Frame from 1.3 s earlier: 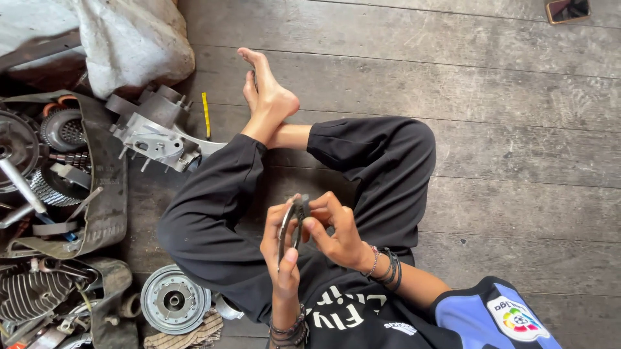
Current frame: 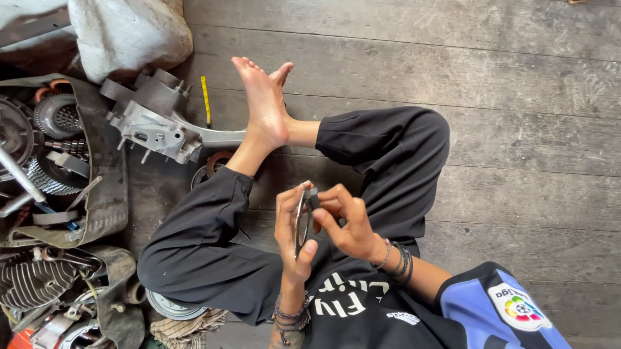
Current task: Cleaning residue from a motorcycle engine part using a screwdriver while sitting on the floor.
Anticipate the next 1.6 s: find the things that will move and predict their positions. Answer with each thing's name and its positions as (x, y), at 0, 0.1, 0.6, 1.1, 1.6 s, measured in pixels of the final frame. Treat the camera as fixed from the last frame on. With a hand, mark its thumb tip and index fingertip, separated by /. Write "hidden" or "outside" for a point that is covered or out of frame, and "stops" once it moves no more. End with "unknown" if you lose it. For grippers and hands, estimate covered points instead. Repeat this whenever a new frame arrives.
dark abrasive block: (311, 205) (318, 184) (314, 194) (311, 204) (323, 184)
right hand: (314, 206)/(312, 197) (318, 198)/(314, 191) (319, 203)/(317, 193) (319, 206)/(317, 198) (326, 197)/(321, 190)

